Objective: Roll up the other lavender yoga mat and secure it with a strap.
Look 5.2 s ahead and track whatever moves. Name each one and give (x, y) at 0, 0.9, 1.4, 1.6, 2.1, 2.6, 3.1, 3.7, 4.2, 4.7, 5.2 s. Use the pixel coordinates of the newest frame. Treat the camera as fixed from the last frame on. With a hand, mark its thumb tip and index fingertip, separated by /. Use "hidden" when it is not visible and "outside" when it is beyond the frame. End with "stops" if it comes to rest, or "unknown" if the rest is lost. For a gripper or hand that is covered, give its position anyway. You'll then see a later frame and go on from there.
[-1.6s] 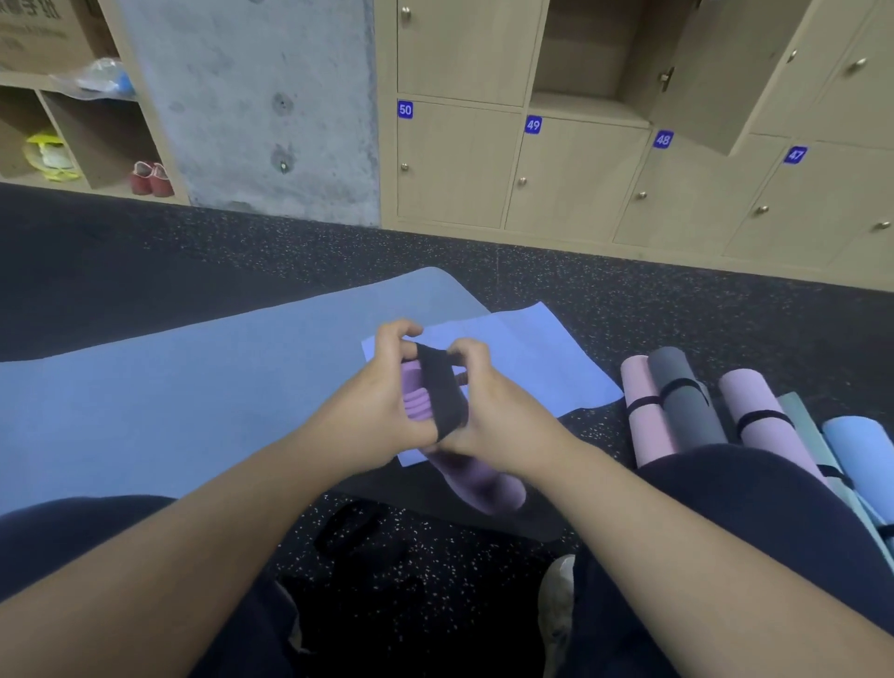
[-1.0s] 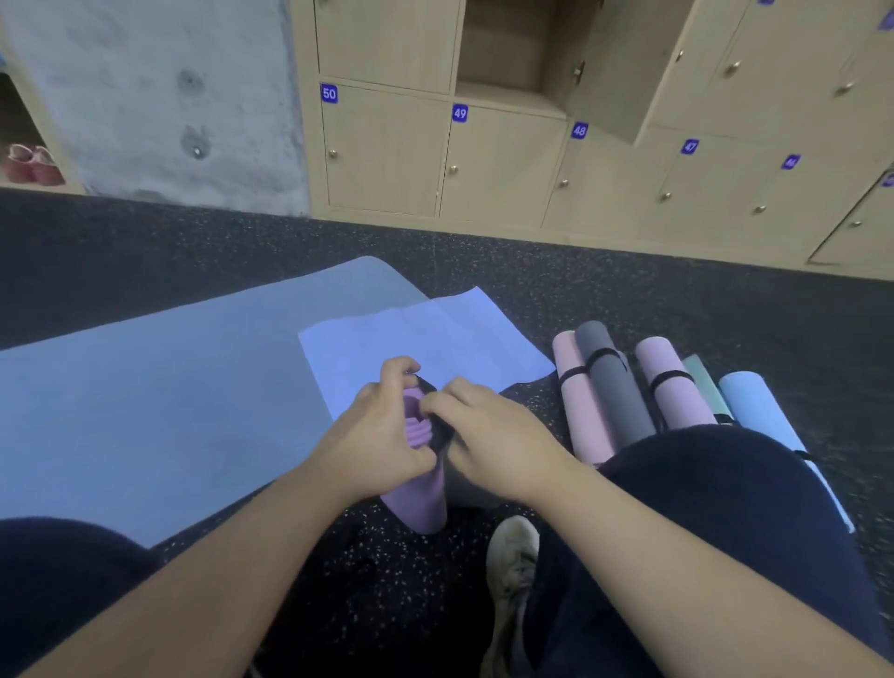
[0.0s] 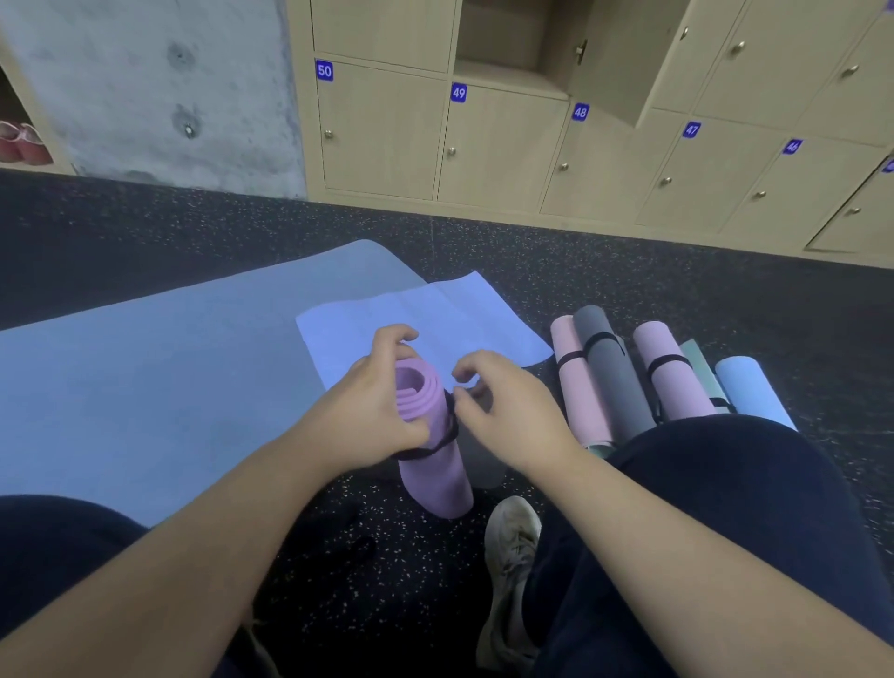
lavender rolled yoga mat: (432, 440) (432, 432) (443, 435) (445, 426) (448, 400) (484, 287) (652, 239) (702, 360) (675, 368) (717, 349) (756, 376)
black elastic strap: (441, 436) (433, 436) (436, 455) (424, 442) (421, 415) (460, 305) (621, 280) (683, 342) (657, 337) (709, 313) (745, 333)
left hand: (421, 418)/(416, 333) (442, 419)/(425, 358) (443, 449)/(426, 395) (448, 439)/(432, 383) (457, 428)/(436, 349) (533, 322)/(514, 213) (699, 282)/(732, 145) (754, 335)/(703, 258) (698, 382)/(656, 328) (714, 388)/(678, 347) (694, 413)/(672, 382)
right hand: (456, 392)/(452, 378) (426, 426)/(453, 375) (443, 453)/(462, 401) (435, 447)/(458, 386) (427, 410)/(463, 339) (492, 297)/(562, 215) (653, 309)/(760, 183) (676, 407)/(738, 361) (666, 415)/(713, 385) (703, 433)/(749, 420) (765, 411)/(801, 404)

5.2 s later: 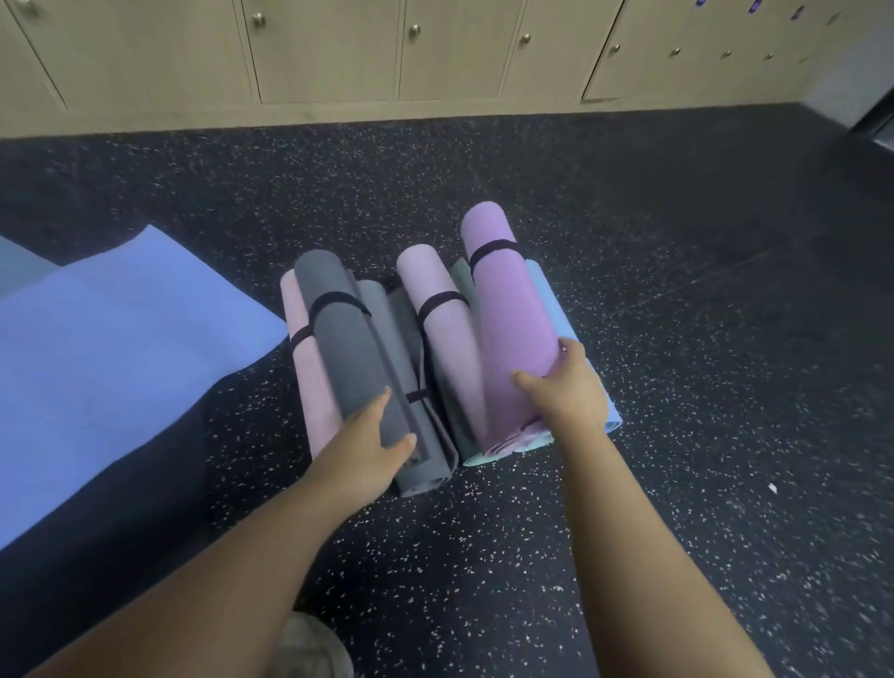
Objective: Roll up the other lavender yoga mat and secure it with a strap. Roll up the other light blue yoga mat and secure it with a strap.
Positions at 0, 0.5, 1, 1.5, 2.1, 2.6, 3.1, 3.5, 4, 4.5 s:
lavender rolled yoga mat: (508, 316) (487, 312) (484, 321) (478, 326) stops
black elastic strap: (494, 250) (463, 266) (462, 278) stops
light blue yoga mat with pink underside: (105, 356) (105, 356) (105, 356) (105, 356) (105, 356) (105, 356) (105, 356) (105, 356) (107, 383) (85, 364)
left hand: (414, 431)/(389, 378) (397, 445)/(375, 391) (385, 439)/(367, 382) (312, 452)/(271, 357) unknown
right hand: (519, 370)/(559, 342) (511, 379)/(530, 343) (505, 377)/(507, 351) (440, 364)/(456, 311) unknown

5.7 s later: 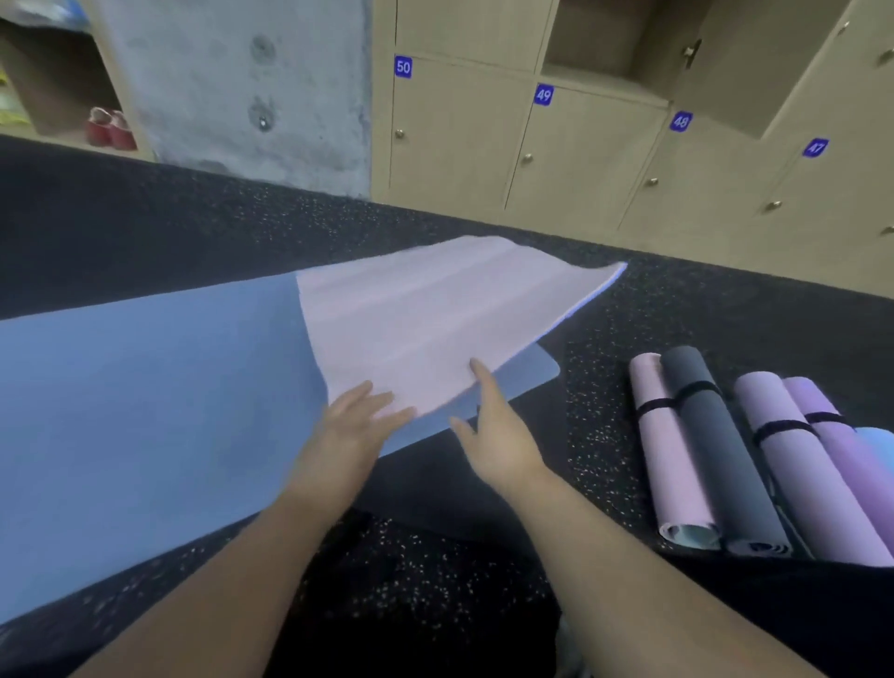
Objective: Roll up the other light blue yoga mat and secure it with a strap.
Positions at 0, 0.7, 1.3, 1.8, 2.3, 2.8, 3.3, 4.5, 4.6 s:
light blue yoga mat with pink underside: (433, 319) (388, 394) (381, 401) (380, 403) (381, 403) (382, 406) (382, 404) (379, 416) (379, 416)
left hand: (357, 443)/(405, 406) (299, 490)/(323, 483) (345, 515)/(349, 499) (338, 497)/(341, 503) (367, 506)/(357, 489) (381, 508)/(360, 492) (377, 472)/(350, 478) (387, 483)/(384, 460) (388, 484)/(385, 450)
right hand: (453, 412)/(473, 351) (443, 490)/(446, 469) (447, 501)/(441, 504) (435, 495)/(433, 506) (425, 477)/(426, 478) (424, 493)/(435, 485) (419, 484)/(436, 482) (414, 452)/(436, 454) (414, 455)/(433, 459)

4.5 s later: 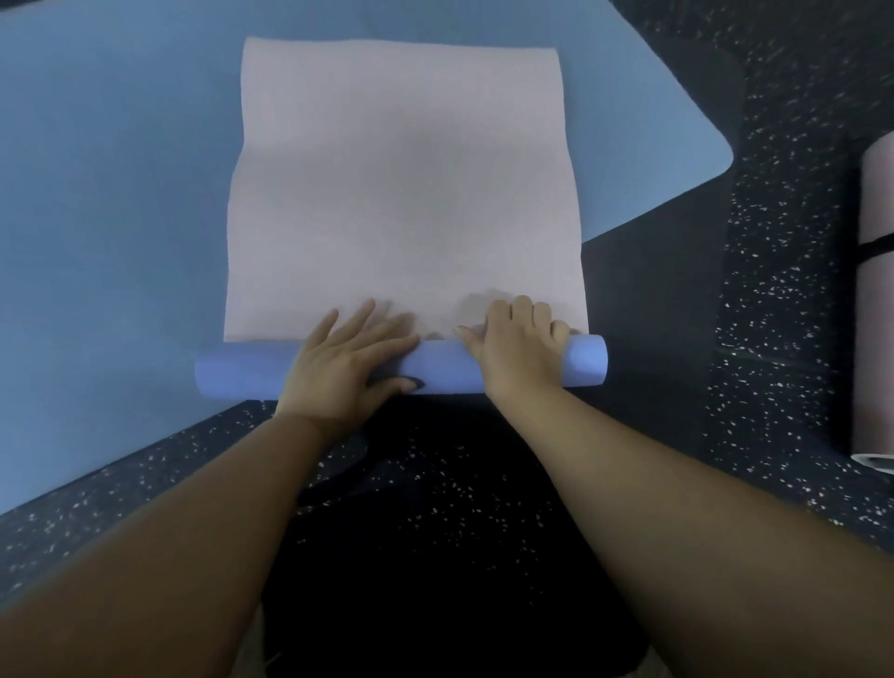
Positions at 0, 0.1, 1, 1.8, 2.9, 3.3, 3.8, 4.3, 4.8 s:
light blue yoga mat with pink underside: (405, 245) (405, 246) (403, 232) (405, 232) (405, 293) (403, 288) (402, 267) (403, 244) (409, 254)
left hand: (417, 376)/(412, 329) (419, 370)/(413, 315) (409, 359)/(389, 317) (406, 299)/(392, 287) (433, 376)/(414, 352) (425, 358)/(428, 332) (434, 375)/(416, 270) (441, 327)/(406, 214) (372, 335)/(384, 276)
right hand: (460, 317)/(496, 316) (460, 326)/(491, 327) (437, 346)/(460, 312) (472, 316)/(500, 279) (446, 399)/(486, 300) (447, 373)/(477, 265) (441, 312)/(470, 221) (440, 321)/(463, 243) (467, 334)/(473, 265)

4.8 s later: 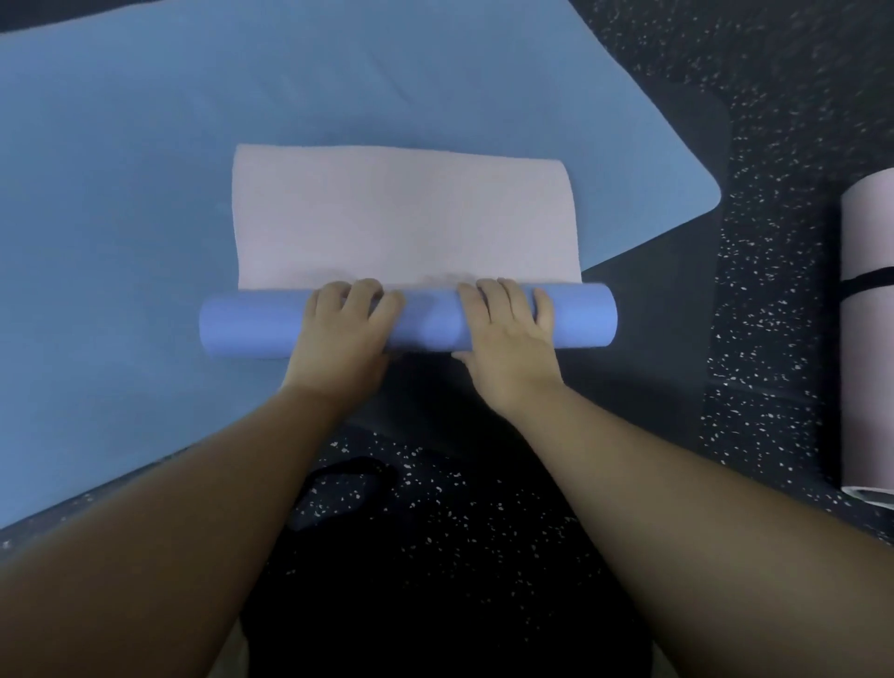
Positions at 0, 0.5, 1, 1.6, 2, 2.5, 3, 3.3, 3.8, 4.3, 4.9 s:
light blue yoga mat with pink underside: (409, 280) (443, 388) (444, 396) (447, 348) (448, 338) (451, 315) (457, 335) (480, 386) (479, 354) (478, 355) (488, 370)
black elastic strap: (342, 492) (342, 492) (342, 492) (342, 492) (342, 492) (342, 492) (342, 492) (342, 492) (348, 472) (354, 453) (287, 471)
left hand: (370, 359)/(384, 301) (412, 469)/(420, 412) (437, 448)/(443, 385) (422, 411)/(416, 321) (426, 392)/(424, 281) (400, 366)/(415, 274) (406, 352)/(422, 284) (441, 416)/(452, 337) (403, 467)/(364, 456) (353, 414)/(354, 408) (336, 357)/(281, 302)
right hand: (464, 360)/(472, 292) (481, 454)/(512, 404) (483, 487)/(506, 412) (453, 401)/(480, 292) (462, 386)/(486, 322) (462, 359)/(478, 272) (463, 367)/(482, 297) (491, 440)/(485, 355) (459, 394)/(463, 295) (458, 393)/(462, 294) (459, 426)/(474, 330)

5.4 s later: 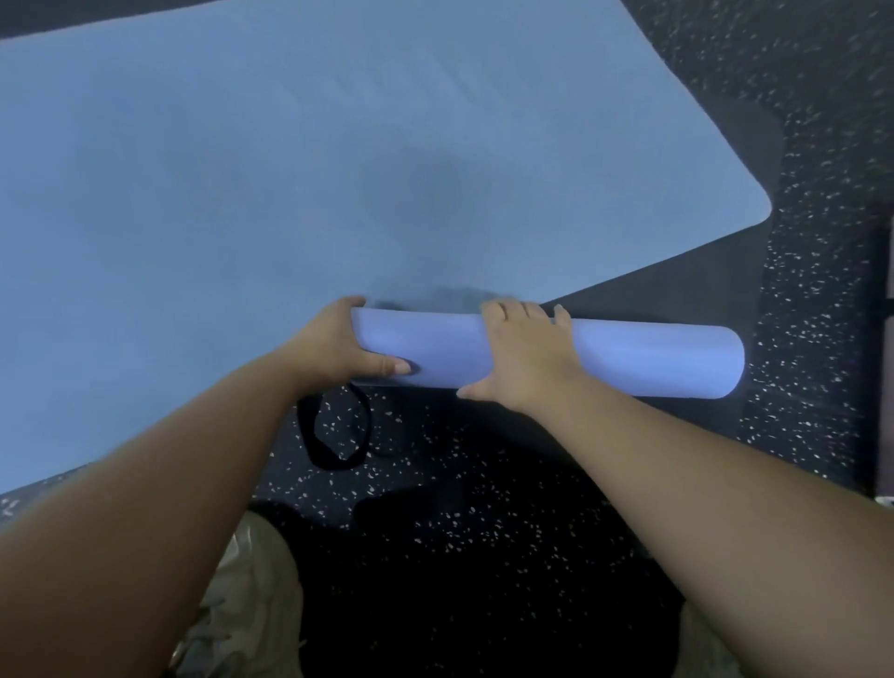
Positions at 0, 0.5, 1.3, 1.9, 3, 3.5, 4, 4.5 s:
light blue yoga mat with pink underside: (542, 354) (548, 370) (554, 429) hidden hidden hidden hidden hidden
black elastic strap: (335, 428) (329, 450) outside hidden hidden hidden hidden hidden
left hand: (417, 372)/(382, 314) (406, 402)/(374, 331) (420, 470)/(414, 303) unknown
right hand: (454, 386)/(484, 307) (457, 407)/(481, 317) (436, 492)/(487, 239) unknown

